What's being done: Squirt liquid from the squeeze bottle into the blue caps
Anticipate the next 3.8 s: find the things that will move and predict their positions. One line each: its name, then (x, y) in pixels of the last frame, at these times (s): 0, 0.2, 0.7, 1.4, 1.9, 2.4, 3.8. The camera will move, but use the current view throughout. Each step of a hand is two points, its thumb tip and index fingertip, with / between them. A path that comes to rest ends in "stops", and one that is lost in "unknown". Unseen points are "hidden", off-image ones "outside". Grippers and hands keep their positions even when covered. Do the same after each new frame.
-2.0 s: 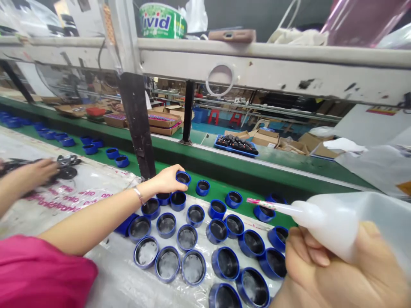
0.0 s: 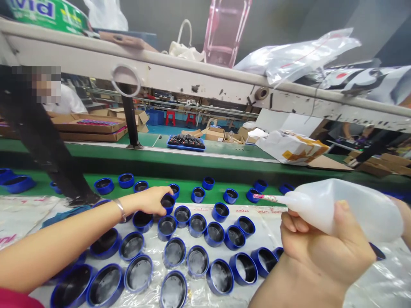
translucent white squeeze bottle: (344, 210) (339, 206) (330, 197) (225, 177) (204, 184) (192, 177) (196, 186)
blue cap with black interior: (208, 182) (208, 182) (208, 181) (127, 211) (123, 211) stops
left hand: (163, 213)/(173, 197) (167, 215)/(177, 200) (215, 182)/(211, 178) (136, 230)/(151, 198) (132, 232)/(150, 200) (134, 230)/(150, 201) (137, 229)/(150, 207)

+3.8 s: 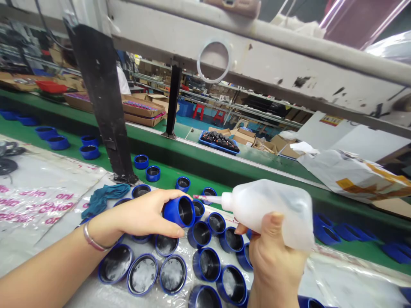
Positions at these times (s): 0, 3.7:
translucent white squeeze bottle: (271, 211) (286, 214)
blue cap with black interior: (180, 211) (172, 202)
left hand: (185, 236)/(193, 210) (178, 225)/(186, 192)
right hand: (253, 204)/(251, 214) (291, 214)/(271, 202)

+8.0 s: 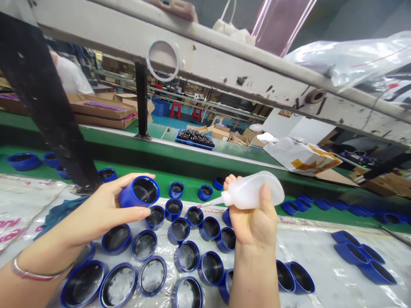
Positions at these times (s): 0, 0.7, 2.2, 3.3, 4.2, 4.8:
translucent white squeeze bottle: hidden (239, 202) (223, 207) (220, 206) (222, 210) (222, 212)
blue cap with black interior: (140, 193) (147, 206) (142, 208) (141, 208) (141, 200) (144, 199)
left hand: (155, 207)/(153, 182) (156, 228)/(159, 200) (149, 225)/(154, 202) (149, 228)/(155, 200) (148, 224)/(154, 187) (152, 218)/(154, 184)

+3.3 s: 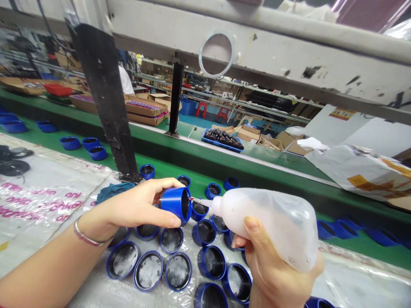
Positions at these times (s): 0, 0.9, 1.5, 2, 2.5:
translucent white squeeze bottle: (268, 222) (272, 227) (272, 230) (266, 232) (263, 230)
blue cap with black interior: (176, 204) (176, 197) (179, 196) (182, 199) (185, 203)
left hand: (185, 227)/(187, 199) (183, 223)/(187, 186) (186, 217)/(188, 182) (188, 221)/(190, 185) (185, 229)/(194, 190)
right hand: (237, 216)/(249, 235) (240, 219)/(256, 240) (235, 223)/(253, 244) (230, 226)/(245, 249) (231, 229)/(251, 233)

